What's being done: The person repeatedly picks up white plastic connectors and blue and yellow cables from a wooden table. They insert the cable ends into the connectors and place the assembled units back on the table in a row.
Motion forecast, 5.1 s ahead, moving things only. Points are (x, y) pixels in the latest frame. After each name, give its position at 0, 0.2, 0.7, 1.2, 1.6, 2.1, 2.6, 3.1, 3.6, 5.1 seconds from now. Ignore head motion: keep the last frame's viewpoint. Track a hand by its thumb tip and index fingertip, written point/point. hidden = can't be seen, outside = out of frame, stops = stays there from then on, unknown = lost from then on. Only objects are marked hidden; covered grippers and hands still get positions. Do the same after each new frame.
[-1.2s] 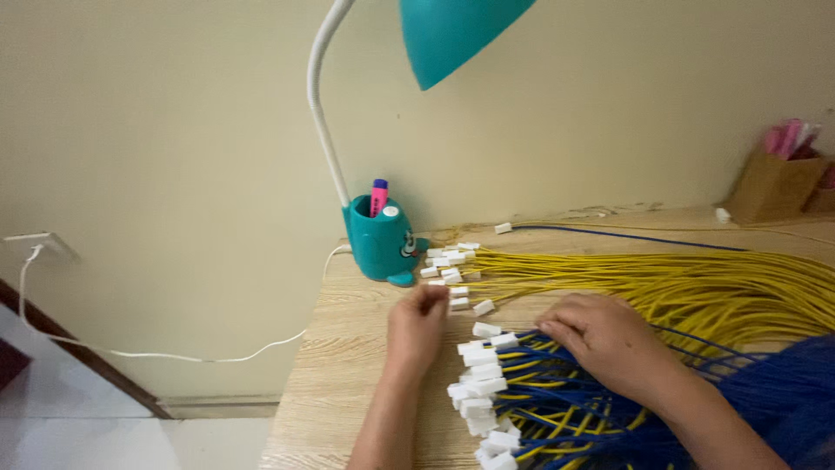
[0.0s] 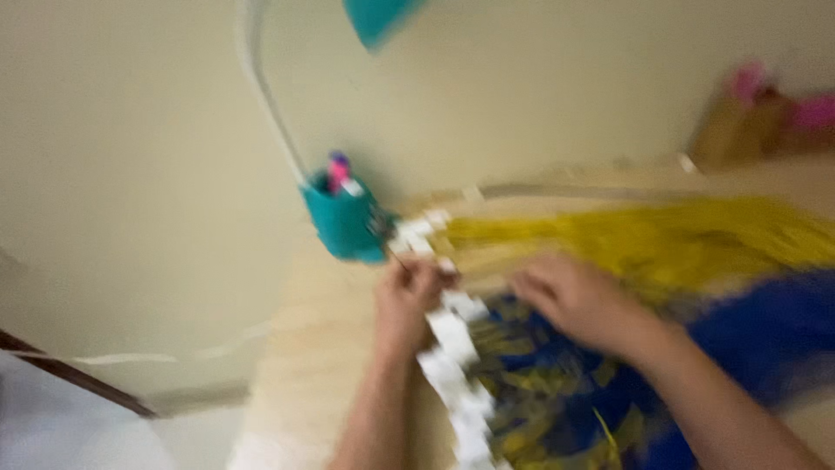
blue cable: hidden hidden hidden hidden hidden (640, 433) (500, 250) (491, 262) (491, 264) (493, 272)
left hand: (435, 266)/(433, 268) (428, 258)/(433, 263) (438, 255)/(444, 255) (438, 261)/(443, 253) (439, 261)/(444, 255) (442, 262)/(447, 259) (446, 264)/(452, 258) (450, 264)/(452, 259) (449, 265)/(453, 261) (451, 269)/(458, 264)
right hand: (519, 290)/(518, 290) (567, 327)/(556, 321) outside outside outside (680, 456)/(643, 439) (510, 257)/(504, 250) (501, 266)/(500, 264) (501, 269)/(500, 267) (504, 268)/(514, 277)

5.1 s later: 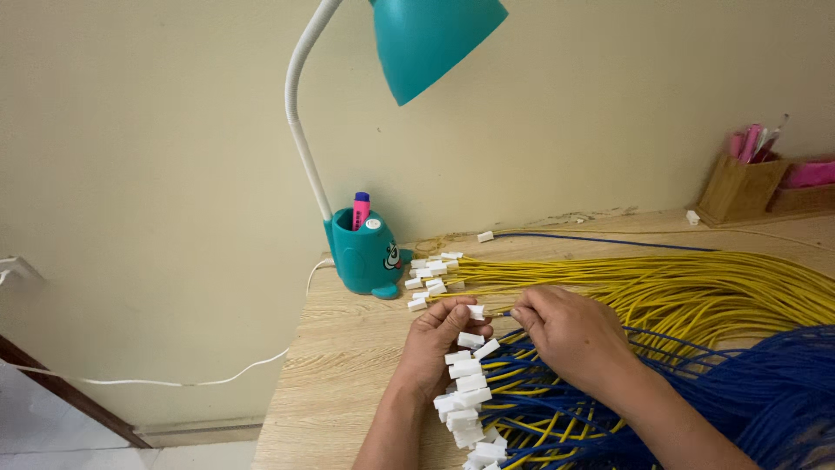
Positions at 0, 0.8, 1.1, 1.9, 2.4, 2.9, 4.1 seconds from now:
yellow cable with white connector: (476, 312) (479, 316) (484, 319) (489, 338) (489, 330) stops
blue cable: (508, 313) (507, 316) (503, 318) (511, 338) (517, 336) stops
yellow cable with white connector: hidden hidden hidden (420, 306) (448, 318) (442, 321) (471, 299)
left hand: (467, 308)/(474, 304) (469, 311)/(475, 307) (475, 316)/(479, 311) (483, 339)/(480, 334) (427, 310)/(420, 300) (411, 307)/(404, 301) (469, 301)/(466, 291)
right hand: (518, 311)/(528, 319) (518, 312)/(527, 318) (511, 318)/(521, 324) (514, 318)/(524, 332) (499, 308)/(496, 307) (498, 324)/(498, 315) (527, 316)/(536, 312)

